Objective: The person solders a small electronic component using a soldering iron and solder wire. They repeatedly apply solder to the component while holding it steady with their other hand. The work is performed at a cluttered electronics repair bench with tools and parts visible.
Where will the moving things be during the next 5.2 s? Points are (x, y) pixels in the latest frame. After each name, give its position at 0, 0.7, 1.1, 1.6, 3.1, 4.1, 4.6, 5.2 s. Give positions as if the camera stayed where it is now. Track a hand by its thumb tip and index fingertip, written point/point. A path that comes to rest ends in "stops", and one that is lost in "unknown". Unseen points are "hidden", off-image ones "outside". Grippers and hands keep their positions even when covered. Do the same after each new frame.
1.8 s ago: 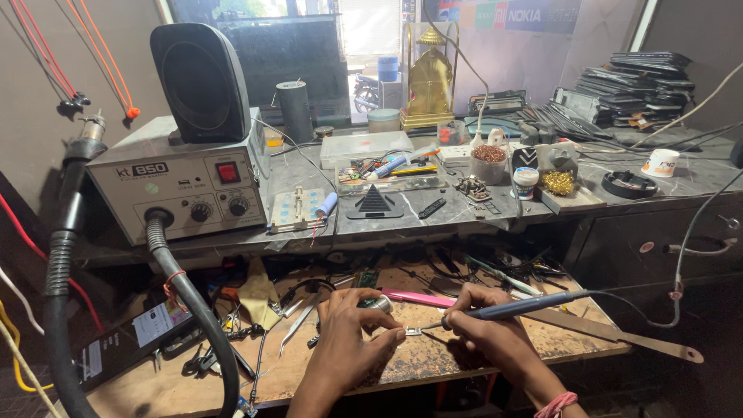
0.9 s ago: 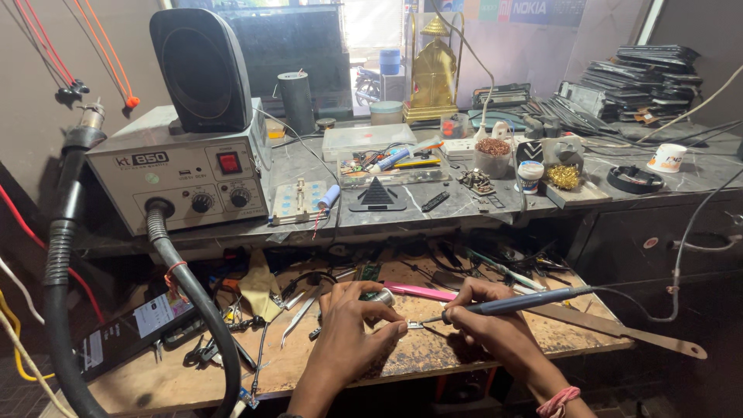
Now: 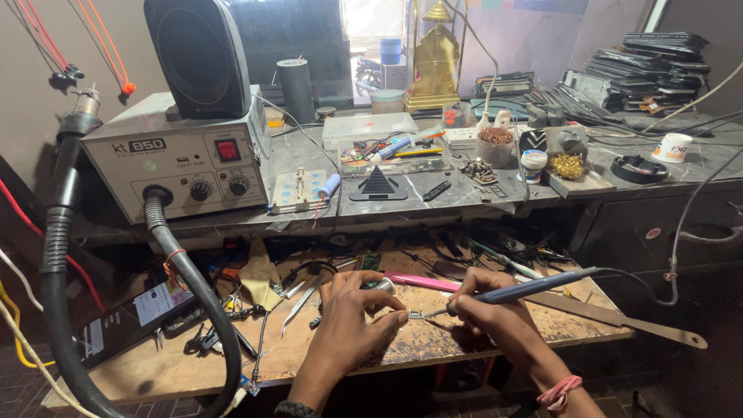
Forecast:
blue soldering iron: (515, 291) (516, 292) (515, 292) (515, 291) (657, 166) (629, 154) (608, 150) (648, 145)
right hand: (453, 300)/(460, 308) (450, 302)/(457, 305) (449, 304)/(455, 306) (450, 299)/(456, 303) (595, 157)/(605, 158) (576, 169)/(582, 164) (565, 164)/(575, 165) (590, 146)/(599, 150)

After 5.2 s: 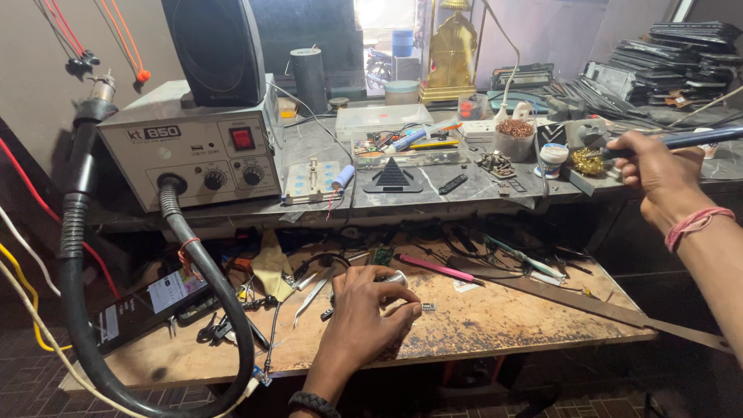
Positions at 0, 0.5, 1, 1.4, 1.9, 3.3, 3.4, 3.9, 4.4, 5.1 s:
blue soldering iron: (676, 140) (651, 139) (665, 126) (661, 125) (671, 136) (662, 136) (661, 136) (660, 142) (686, 154) (690, 181)
right hand: (613, 141)/(623, 145) (588, 157)/(596, 154) (608, 141)/(609, 135) (606, 129)/(604, 141) (596, 145)/(612, 149) (591, 146)/(606, 153) (592, 155)/(601, 148) (593, 154)/(602, 152) (622, 139)/(625, 142) (621, 158)/(611, 150)

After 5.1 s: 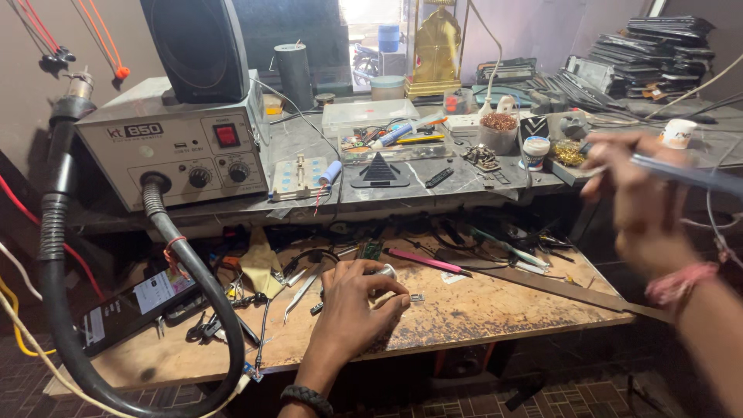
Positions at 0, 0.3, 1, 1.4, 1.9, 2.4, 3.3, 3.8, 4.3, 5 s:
blue soldering iron: (668, 171) (536, 287) (518, 283) (480, 272) (483, 276) (478, 276) (510, 273) (535, 265) (531, 267) (523, 270)
small white solder wire spool: (384, 275) (383, 280) (381, 279) (397, 282) (393, 283) (389, 280) (388, 266) (395, 265) stops
left hand: (408, 303)/(402, 295) (397, 286)/(396, 279) (392, 293)/(375, 279) (404, 297)/(398, 272) (401, 295)/(393, 276) (400, 287)/(393, 279) (396, 278)/(390, 268) (403, 276)/(393, 260) (401, 279)/(390, 261) (401, 278)/(398, 256)
right hand: (602, 150)/(593, 142) (474, 267)/(467, 257) (462, 262)/(440, 259) (422, 272)/(420, 243) (424, 278)/(422, 251) (419, 285)/(419, 245) (474, 244)/(445, 232) (476, 243)/(465, 236) (470, 263)/(470, 269) (455, 271)/(463, 273)

